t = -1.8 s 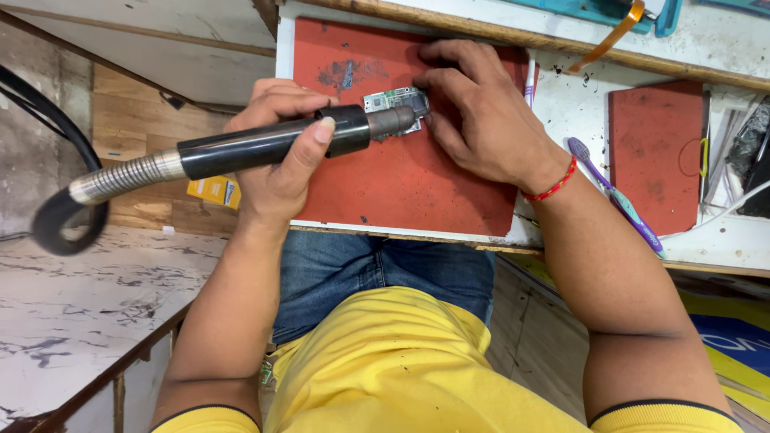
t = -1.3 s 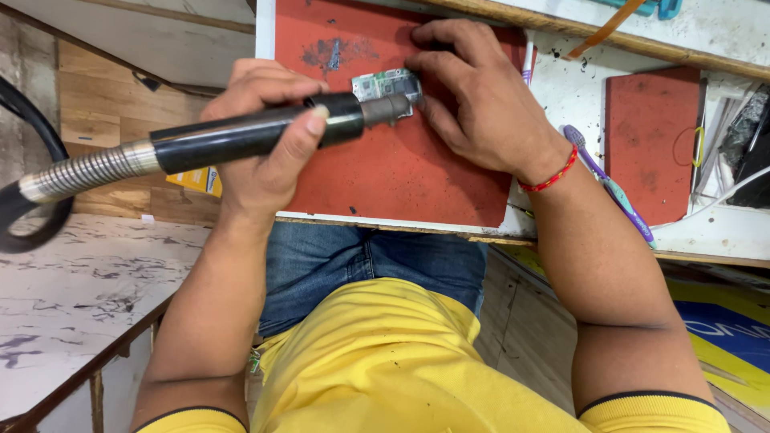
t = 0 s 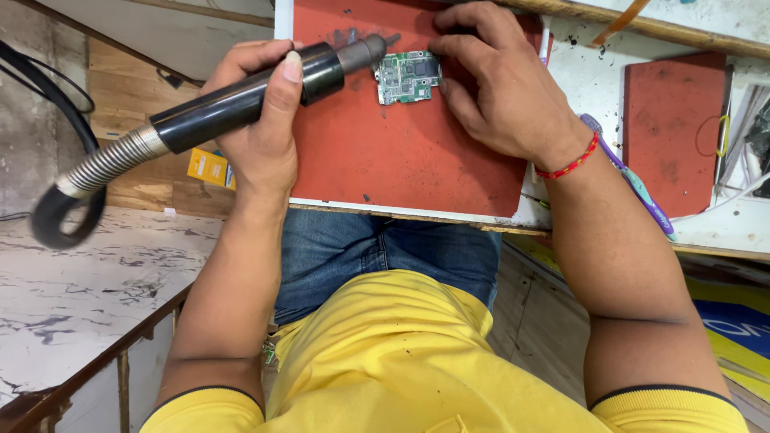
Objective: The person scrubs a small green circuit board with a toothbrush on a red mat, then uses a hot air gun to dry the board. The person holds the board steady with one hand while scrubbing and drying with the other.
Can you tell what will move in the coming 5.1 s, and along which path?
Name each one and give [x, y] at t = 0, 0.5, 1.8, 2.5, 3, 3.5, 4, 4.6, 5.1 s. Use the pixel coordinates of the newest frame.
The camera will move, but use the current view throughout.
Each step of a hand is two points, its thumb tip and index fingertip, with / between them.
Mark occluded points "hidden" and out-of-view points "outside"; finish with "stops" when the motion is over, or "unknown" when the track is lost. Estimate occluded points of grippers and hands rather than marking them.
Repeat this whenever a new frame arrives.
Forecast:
black hot air gun with hose: [247, 101] [252, 104] [271, 119] [267, 104] [271, 111] [279, 117] [292, 116] [270, 99] [276, 104]
small green circuit board: [408, 77] [413, 74] [419, 78] [417, 68] [418, 73] [409, 77] [415, 78] [421, 79] [424, 77]
left hand: [292, 41]/[287, 28] [304, 48]/[293, 34] [341, 81]/[333, 66] [324, 81]/[316, 73] [323, 75]/[316, 64] [338, 93]/[326, 76] [344, 83]/[333, 70] [317, 68]/[312, 57] [324, 77]/[319, 65]
right hand: [446, 85]/[434, 48] [452, 84]/[442, 53] [447, 100]/[426, 47] [447, 97]/[426, 42] [439, 92]/[436, 36] [449, 86]/[436, 47] [453, 91]/[437, 47] [453, 91]/[437, 43] [449, 104]/[436, 48]

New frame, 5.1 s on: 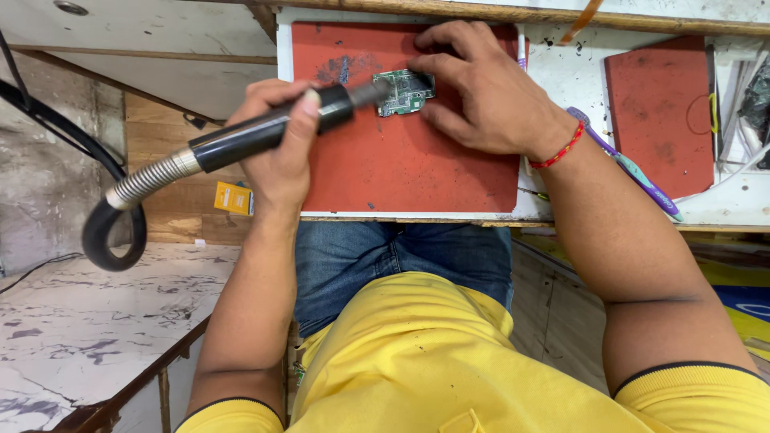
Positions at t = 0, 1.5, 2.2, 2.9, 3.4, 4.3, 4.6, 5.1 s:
black hot air gun with hose: [272, 129] [268, 140] [258, 133] [261, 131] [263, 130] [282, 142] [270, 132] [274, 127]
left hand: [311, 101]/[307, 92] [314, 107]/[308, 98] [298, 100]/[290, 86] [299, 102]/[294, 91] [302, 97]/[299, 88] [335, 125]/[324, 109] [311, 102]/[305, 88] [319, 103]/[309, 89]

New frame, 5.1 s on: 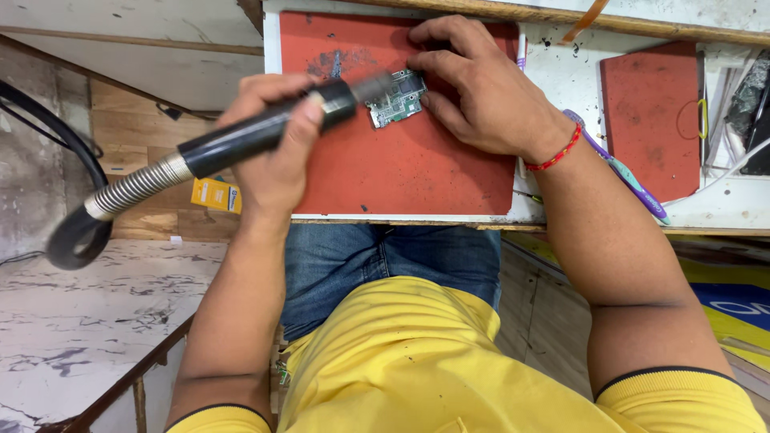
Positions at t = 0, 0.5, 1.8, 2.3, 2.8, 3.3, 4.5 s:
left hand: [316, 105]/[304, 89] [313, 106]/[300, 88] [296, 96]/[291, 85] [302, 97]/[295, 85] [295, 102]/[290, 92] [291, 103]/[287, 93] [302, 101]/[293, 86]
right hand: [429, 101]/[412, 63] [427, 102]/[408, 64] [433, 106]/[416, 68] [423, 118]/[411, 62] [429, 113]/[420, 64] stops

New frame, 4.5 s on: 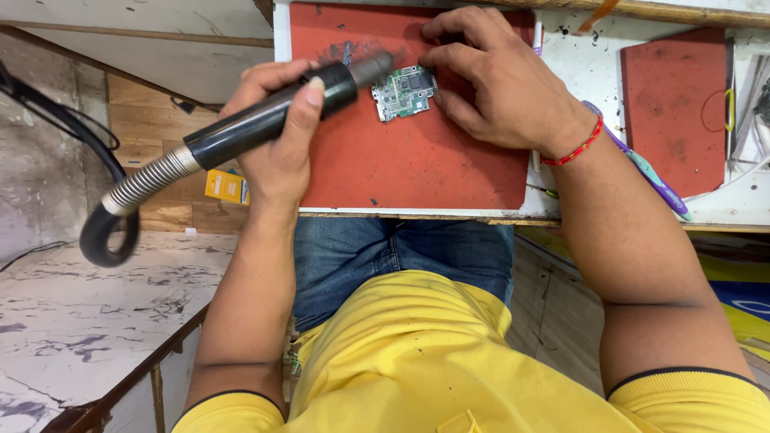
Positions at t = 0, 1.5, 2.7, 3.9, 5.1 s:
black hot air gun with hose: [271, 118] [283, 134] [268, 130] [249, 123] [260, 128]
left hand: [314, 89]/[304, 74] [326, 102]/[317, 91] [319, 105]/[317, 93] [292, 89]/[288, 82] [309, 96]/[301, 88]
right hand: [441, 96]/[428, 62] [439, 108]/[424, 54] [435, 105]/[414, 51] [432, 111]/[411, 61] [443, 91]/[424, 50]

